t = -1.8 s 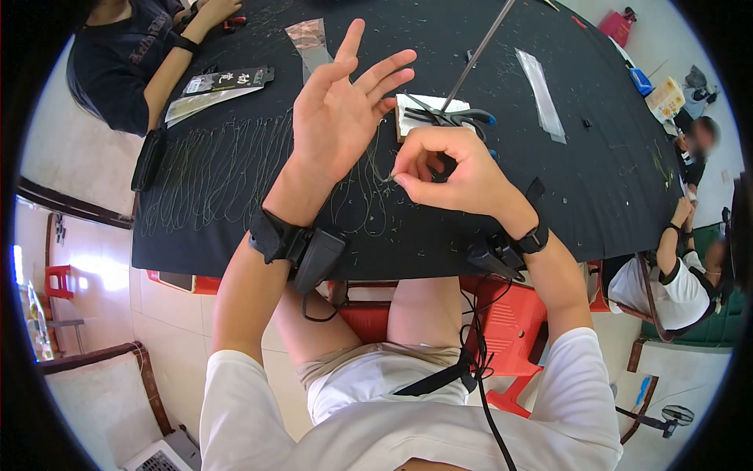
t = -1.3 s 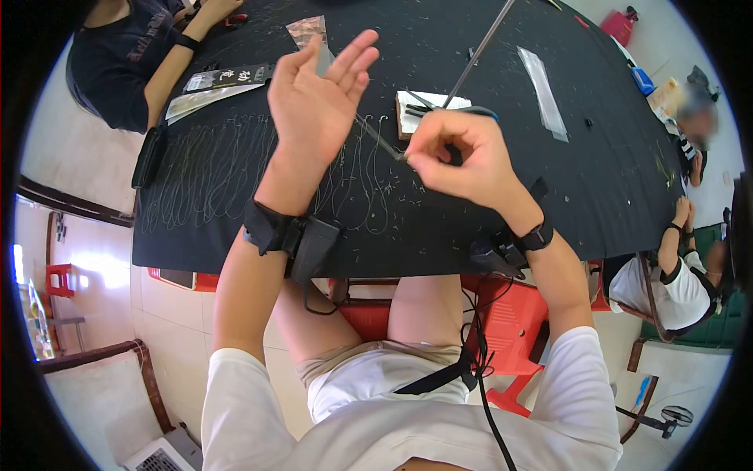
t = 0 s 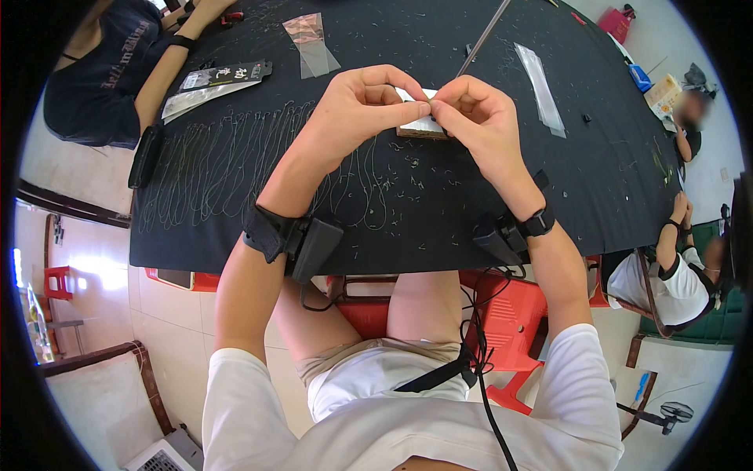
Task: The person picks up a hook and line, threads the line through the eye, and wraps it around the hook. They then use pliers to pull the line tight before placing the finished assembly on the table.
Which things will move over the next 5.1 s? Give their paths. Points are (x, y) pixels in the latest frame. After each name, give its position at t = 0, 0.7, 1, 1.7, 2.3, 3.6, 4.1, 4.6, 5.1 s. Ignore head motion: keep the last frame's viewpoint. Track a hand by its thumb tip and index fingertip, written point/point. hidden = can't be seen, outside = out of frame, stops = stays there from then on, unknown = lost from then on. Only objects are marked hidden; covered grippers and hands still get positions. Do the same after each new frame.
fishing hook with thin line: (429, 107) (426, 100) (427, 98) (431, 97) (425, 101) (418, 100) (412, 94) stops
black scissors: (446, 111) (446, 111) (446, 111) (446, 111) (446, 111) (446, 111) (454, 126) (507, 140) (534, 138)
left hand: (423, 106)/(423, 99) (413, 95)/(418, 90) (408, 87)/(419, 91) (416, 93)/(426, 101) (415, 93)/(420, 102) (412, 95)/(416, 100) (402, 89)/(407, 93) stops

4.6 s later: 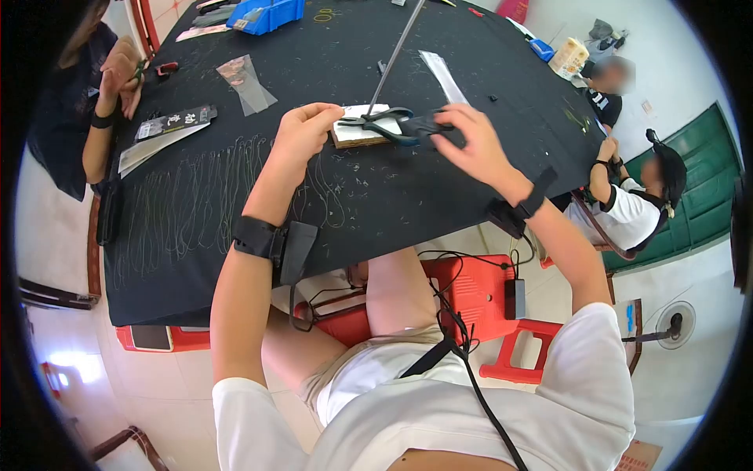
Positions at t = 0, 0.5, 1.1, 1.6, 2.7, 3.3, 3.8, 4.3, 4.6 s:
fishing hook with thin line: (345, 111) (345, 111) (347, 114) (329, 109) (335, 117) (331, 110) (333, 110) stops
black scissors: (426, 127) (448, 123) (454, 126) stops
right hand: (439, 138)/(442, 123) (446, 130)/(450, 117) (406, 133)/(408, 131) (404, 135)/(399, 135) (399, 140)/(401, 128) (393, 135)/(388, 116) (382, 131)/(379, 115) stops

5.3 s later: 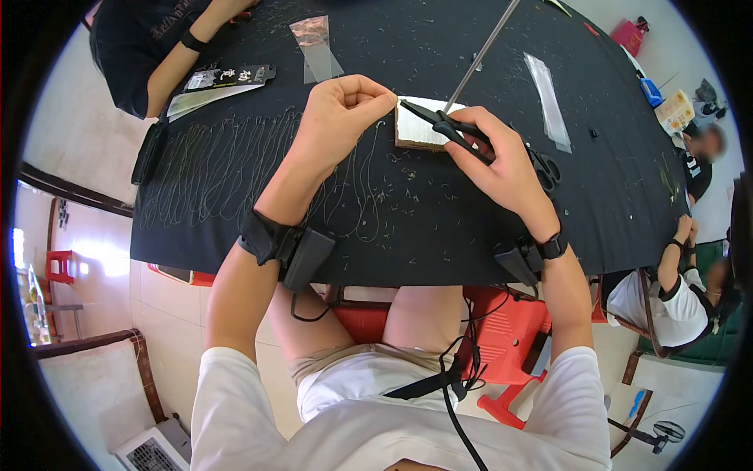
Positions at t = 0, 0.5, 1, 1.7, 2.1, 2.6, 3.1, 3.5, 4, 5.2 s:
black pliers with blue-tipped handles: (448, 126) (454, 127) (463, 114) (449, 127) stops
right hand: (452, 150)/(455, 122) (459, 144)/(462, 119) (466, 140)/(475, 152) (451, 157)/(468, 161) (450, 158)/(470, 162) (451, 152)/(473, 156) (452, 148)/(483, 139) stops

